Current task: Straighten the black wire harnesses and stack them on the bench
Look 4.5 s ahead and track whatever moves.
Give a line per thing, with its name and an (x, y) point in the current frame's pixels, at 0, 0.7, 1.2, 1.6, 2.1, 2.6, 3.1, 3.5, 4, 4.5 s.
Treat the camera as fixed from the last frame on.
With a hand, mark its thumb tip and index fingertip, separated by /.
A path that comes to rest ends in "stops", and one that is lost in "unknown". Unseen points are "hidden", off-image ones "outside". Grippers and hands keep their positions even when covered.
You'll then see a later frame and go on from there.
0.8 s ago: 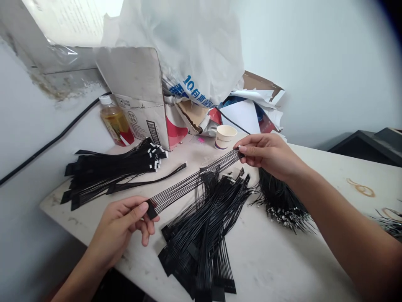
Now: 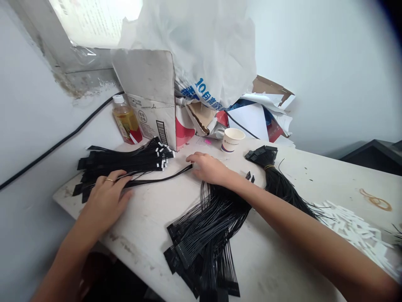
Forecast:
black wire harness: (154, 180) (187, 172) (189, 173) (187, 171) (209, 217) hidden hidden hidden hidden hidden
black wire harness: hidden hidden hidden hidden hidden (137, 168) (137, 174) (181, 173) (202, 178) (207, 187)
left hand: (131, 188)/(134, 180) (154, 195)/(152, 192) (149, 194)/(144, 189) (152, 195)/(148, 191) (175, 248)/(164, 260) (108, 177)/(105, 177) (100, 167)/(97, 166) (144, 187)/(143, 188) (163, 200)/(158, 202) (174, 213)/(166, 211)
right hand: (196, 170)/(188, 166) (221, 143)/(225, 139) (227, 144)/(228, 140) (228, 144)/(229, 140) (251, 182)/(248, 180) (177, 162)/(172, 157) (182, 169)/(178, 166) (219, 159)/(220, 151) (246, 153)/(248, 147) (247, 159)/(246, 152)

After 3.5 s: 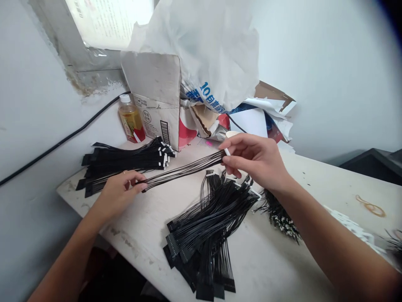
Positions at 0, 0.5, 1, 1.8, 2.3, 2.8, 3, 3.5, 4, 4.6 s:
black wire harness: (183, 171) (203, 176) (208, 185) hidden hidden hidden hidden hidden hidden hidden
black wire harness: hidden hidden hidden hidden (127, 165) (140, 163) (164, 172) (191, 176) (194, 177) (202, 183)
left hand: (147, 183)/(146, 185) (166, 195)/(160, 198) (175, 208)/(168, 207) (92, 164)/(82, 159) (91, 170)/(87, 166) (101, 164)/(102, 163) (126, 171)/(128, 168) (156, 194)/(153, 184) (153, 195)/(152, 186) (160, 205)/(160, 199)
right hand: (221, 158)/(222, 151) (247, 154)/(248, 148) (247, 160)/(247, 153) (174, 163)/(171, 160) (163, 164)/(164, 162) (180, 155)/(183, 147) (203, 156)/(208, 149) (234, 162)/(235, 155) (239, 162)/(241, 155) (246, 165)/(247, 158)

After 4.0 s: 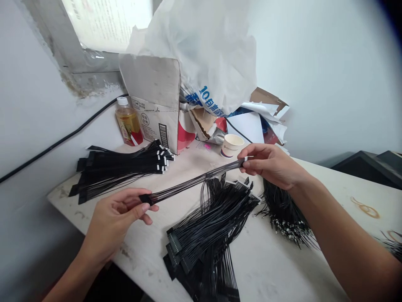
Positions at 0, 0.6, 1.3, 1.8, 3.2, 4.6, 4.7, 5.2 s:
black wire harness: (195, 181) (203, 188) hidden hidden hidden hidden hidden hidden
black wire harness: hidden hidden hidden (121, 159) (156, 170) (187, 170) stops
left hand: (152, 201)/(151, 192) (160, 212)/(159, 205) (164, 218)/(164, 216) (85, 162)/(79, 165) (136, 188)/(135, 194) (152, 190)/(149, 181) (153, 192)/(148, 179) (155, 192)/(152, 189)
right hand: (240, 166)/(242, 159) (248, 168)/(248, 162) (231, 177)/(227, 177) (161, 153)/(156, 154) (196, 142)/(199, 142) (226, 149)/(229, 146) (226, 149)/(230, 146) (229, 148)/(231, 144)

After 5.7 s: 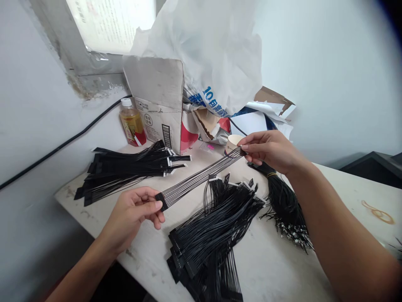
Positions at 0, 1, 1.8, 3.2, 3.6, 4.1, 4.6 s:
black wire harness: (201, 177) (203, 205) (203, 205) (203, 205) (203, 205) hidden hidden
black wire harness: hidden (146, 169) (186, 177) (197, 171) (201, 186) (203, 206) hidden
left hand: (167, 203)/(162, 199) (140, 189)/(141, 190) (133, 203)/(151, 178) (159, 197)/(156, 184) (165, 208)/(166, 196) (170, 216)/(174, 218) (131, 175)/(134, 171)
right hand: (237, 151)/(240, 147) (183, 159)/(181, 163) (231, 158)/(233, 157) (237, 147)/(242, 146) (235, 163)/(239, 162) (220, 171)/(216, 169) (181, 162)/(176, 166)

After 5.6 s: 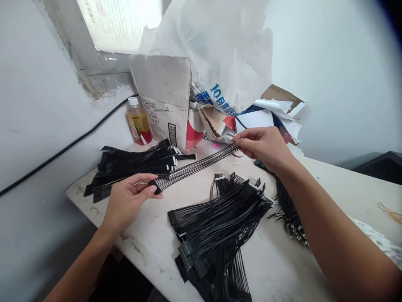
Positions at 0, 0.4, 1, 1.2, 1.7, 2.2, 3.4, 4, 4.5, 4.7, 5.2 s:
black wire harness: (196, 166) (196, 169) (211, 202) hidden hidden hidden hidden hidden hidden hidden hidden
black wire harness: hidden hidden hidden hidden (143, 162) (142, 160) (190, 170) (200, 176) (205, 172) (207, 172) (220, 184)
left hand: (160, 186)/(156, 178) (162, 190)/(161, 183) (178, 214)/(179, 209) (163, 199)/(163, 200) (120, 167)/(120, 164) (112, 160)/(105, 163) (156, 182)/(152, 171) (166, 185)/(161, 179) (167, 186)/(163, 174) (167, 185)/(161, 175) (171, 202)/(185, 209)
right hand: (236, 144)/(233, 143) (235, 143)/(235, 140) (249, 174)/(242, 174) (243, 172)/(236, 168) (177, 157)/(172, 158) (186, 150)/(181, 152) (231, 158)/(234, 157) (240, 162)/(246, 162) (255, 160)/(258, 158) (262, 158)/(264, 156) (267, 159)/(273, 157)

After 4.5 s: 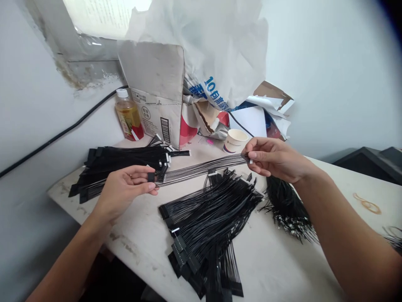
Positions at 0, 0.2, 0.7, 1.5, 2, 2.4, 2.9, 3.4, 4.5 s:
black wire harness: (198, 169) (200, 169) (213, 181) (217, 183) (213, 193) (212, 195) hidden hidden hidden
black wire harness: hidden hidden hidden hidden hidden hidden hidden (112, 171) (197, 178)
left hand: (159, 184)/(154, 172) (159, 183)/(153, 173) (164, 201)/(177, 208) (166, 224)/(189, 226) (175, 222)/(184, 231) (162, 215)/(173, 224) (93, 162)/(100, 157) (84, 173)/(93, 165) (157, 184)/(156, 177)
right hand: (247, 156)/(249, 154) (254, 155)/(256, 152) (259, 155)/(264, 153) (257, 150)/(260, 135) (255, 175)/(243, 165) (249, 180)/(240, 171) (165, 174)/(163, 169) (137, 182)/(140, 173) (245, 167)/(244, 168)

